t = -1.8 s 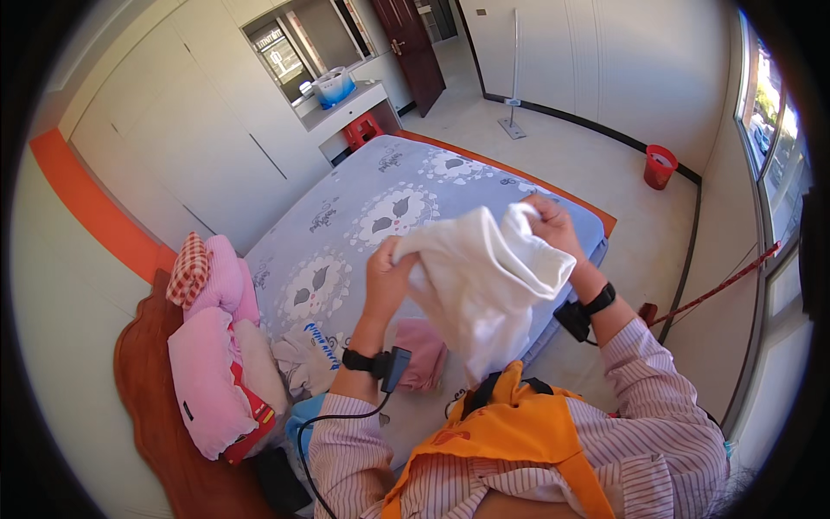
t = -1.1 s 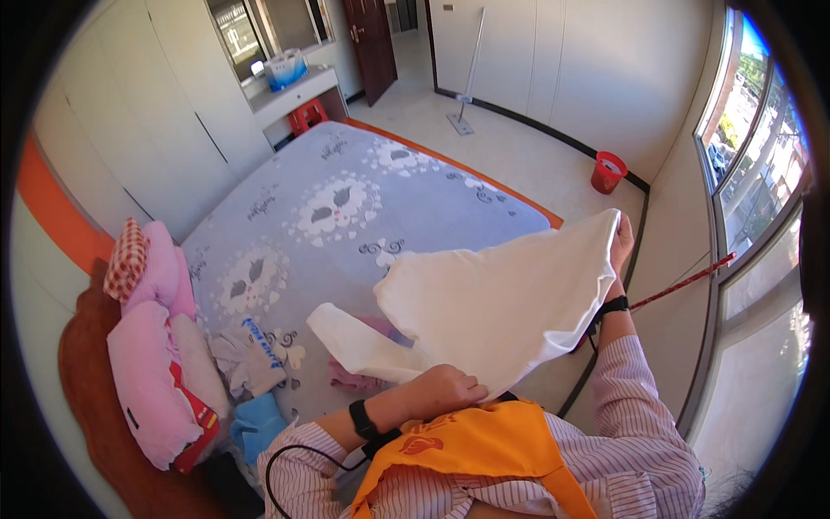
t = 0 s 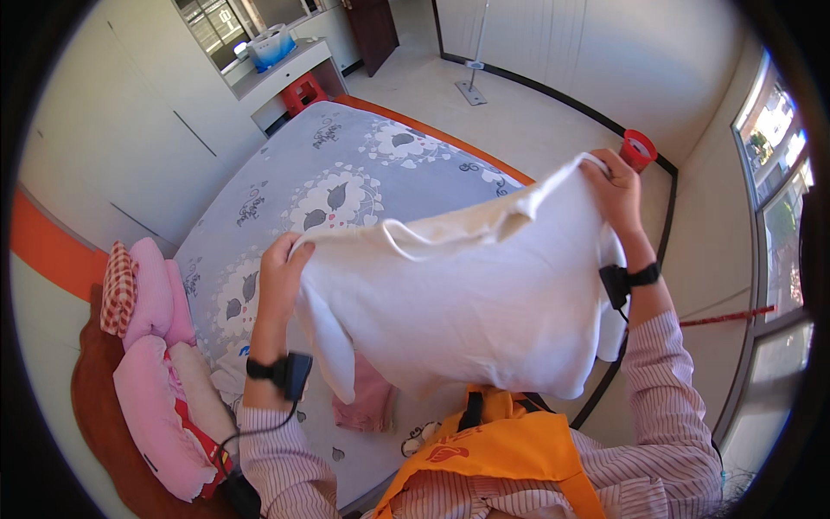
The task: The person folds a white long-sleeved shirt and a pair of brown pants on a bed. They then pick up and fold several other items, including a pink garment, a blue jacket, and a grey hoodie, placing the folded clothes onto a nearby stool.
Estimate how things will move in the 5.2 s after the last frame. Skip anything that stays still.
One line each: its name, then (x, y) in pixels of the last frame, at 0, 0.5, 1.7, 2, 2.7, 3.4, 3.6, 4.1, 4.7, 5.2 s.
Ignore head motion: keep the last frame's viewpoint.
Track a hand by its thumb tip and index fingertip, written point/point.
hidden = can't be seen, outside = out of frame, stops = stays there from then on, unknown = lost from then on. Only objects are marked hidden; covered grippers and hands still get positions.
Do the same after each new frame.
white long-sleeved shirt: (460, 305) (423, 263) (444, 294) (436, 293) (431, 280) (421, 249) (419, 287) (419, 289) (447, 296) (420, 277)
left hand: (312, 245)/(311, 247) (377, 342)/(367, 346) (376, 390)/(372, 392) (302, 350)/(308, 359) (251, 340)/(250, 337) (399, 269)/(388, 255) (402, 330)/(388, 322) (413, 374)/(396, 374) (410, 270)/(407, 267) (468, 275)/(466, 273)
right hand: (585, 164)/(587, 161) (505, 243)/(509, 234) (558, 285)/(561, 284) (562, 240)/(576, 241) (603, 194)/(611, 183) (380, 256)/(381, 259) (383, 252)/(381, 252) (343, 253)/(342, 253) (531, 212)/(531, 199) (469, 313)/(473, 309)

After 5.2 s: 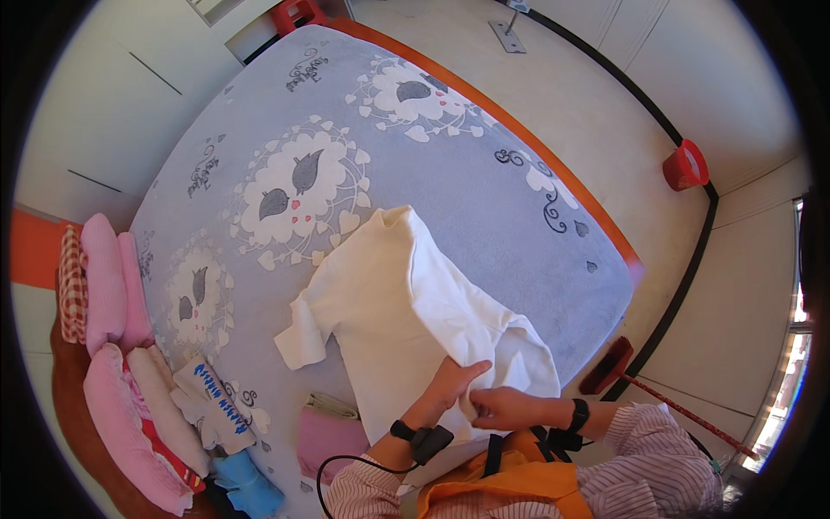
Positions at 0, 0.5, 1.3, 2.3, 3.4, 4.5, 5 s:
white long-sleeved shirt: (415, 331) (390, 392) (361, 429) (475, 396) (436, 320) (471, 301) (456, 301)
left hand: (484, 359)/(481, 344) (401, 489)/(398, 474) (353, 514)/(341, 497) (217, 427)/(199, 415) (375, 438)/(371, 436) (459, 213)/(437, 194) (535, 277)/(517, 247)
right hand: (474, 422)/(480, 411) (420, 288)/(414, 272) (379, 312)/(376, 305) (667, 230)/(669, 208) (568, 379)/(567, 368) (609, 211)/(610, 205) (552, 393)/(556, 385)

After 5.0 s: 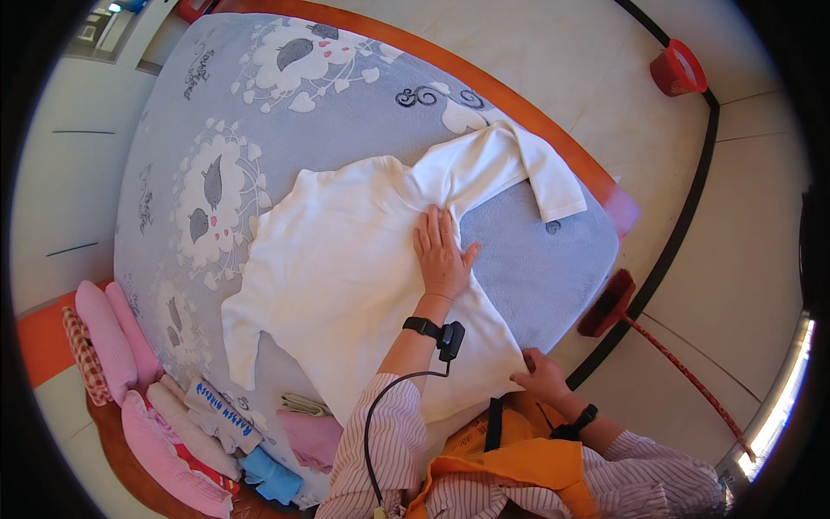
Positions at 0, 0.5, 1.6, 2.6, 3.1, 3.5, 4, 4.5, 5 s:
white long-sleeved shirt: (383, 288) (372, 303) (313, 377) (353, 328) (394, 292) (392, 295) (367, 303) (380, 292) (387, 288)
left hand: (476, 243)/(444, 210) (329, 292)/(321, 287) (208, 377)/(205, 367) (378, 412)/(366, 405) (385, 362)/(374, 349) (305, 244)/(296, 225) (247, 257)/(243, 250) (304, 263)/(278, 254) (319, 253)/(287, 242)
right hand: (518, 373)/(525, 361) (556, 348)/(557, 346) (272, 372)/(258, 334) (297, 137)/(299, 118) (486, 143)/(484, 132) (498, 197)/(493, 183) (454, 206)/(446, 193) (492, 185)/(487, 173) (522, 185)/(518, 170)

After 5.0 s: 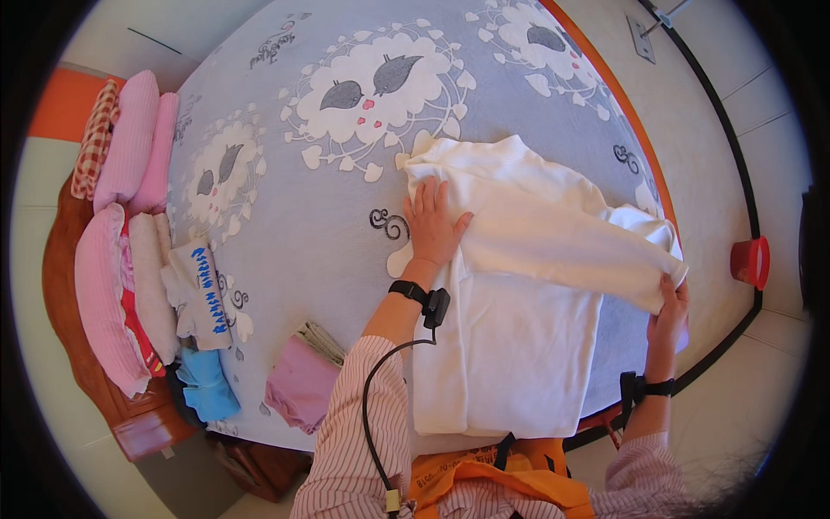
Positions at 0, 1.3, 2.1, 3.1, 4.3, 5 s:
white long-sleeved shirt: (508, 288) (486, 325) (502, 290) (557, 300) (488, 332) (546, 362)
left hand: (467, 215)/(444, 182) (445, 391)/(451, 383) (419, 394)/(418, 387) (615, 309)/(607, 292) (382, 246)/(389, 223) (449, 325)/(467, 306)
right hand: (667, 276)/(666, 264) (539, 387)/(525, 372) (496, 379)/(495, 363) (609, 368)/(617, 351) (490, 435)/(499, 421) (552, 338)/(555, 331)

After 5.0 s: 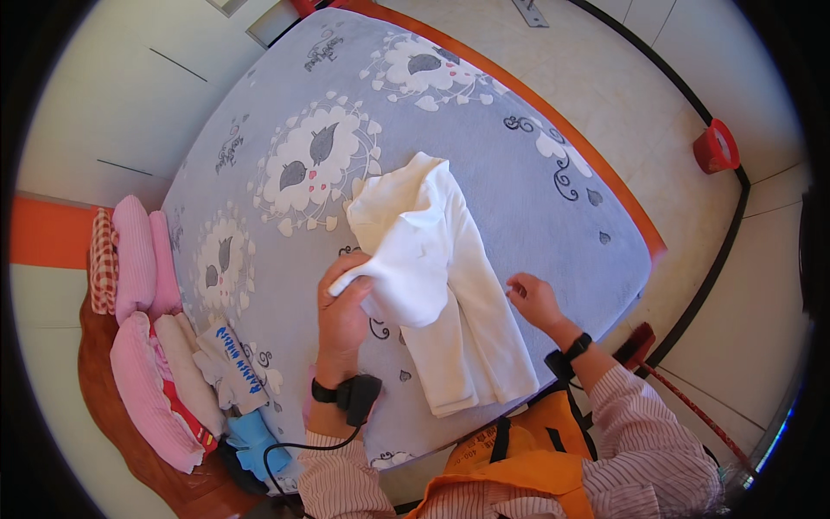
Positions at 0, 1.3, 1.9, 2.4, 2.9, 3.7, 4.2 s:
white long-sleeved shirt: (447, 285) (435, 250) (426, 257) (426, 269) (447, 283) (437, 279) (439, 271)
left hand: (365, 279)/(371, 264) (300, 245)/(297, 239) (267, 294)/(264, 288) (466, 372)/(479, 352) (459, 380)/(446, 367) (386, 268)/(383, 260) (402, 237)/(401, 234)
right hand: (511, 293)/(512, 286) (484, 232)/(478, 218) (446, 233)/(438, 218) (482, 261)/(479, 241) (519, 354)/(527, 337) (480, 214)/(472, 204) (464, 223)/(455, 225)

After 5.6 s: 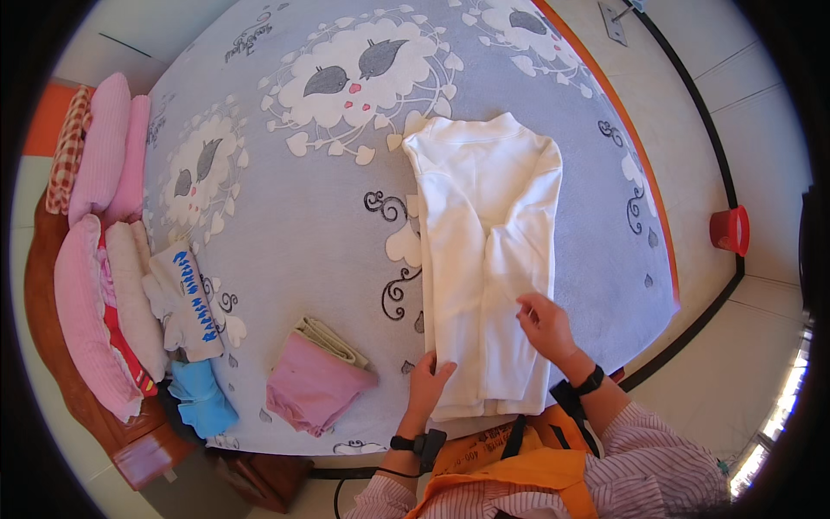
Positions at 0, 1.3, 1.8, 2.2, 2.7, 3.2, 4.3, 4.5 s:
white long-sleeved shirt: (486, 259) (478, 265) (483, 257) (488, 255) (480, 254) (483, 263) (482, 281) (485, 292)
left hand: (452, 364)/(447, 353) (428, 299)/(424, 287) (451, 210)/(450, 202) (427, 177)/(432, 176) (439, 176)/(442, 176) (441, 277)/(436, 265) (438, 394)/(454, 386) (443, 391)/(453, 378)
right hand: (522, 317)/(522, 304) (527, 337)/(524, 327) (554, 290)/(554, 280) (553, 191)/(553, 184) (518, 182)/(518, 179) (545, 302)/(552, 281) (536, 392)/(523, 385) (538, 388)/(534, 375)

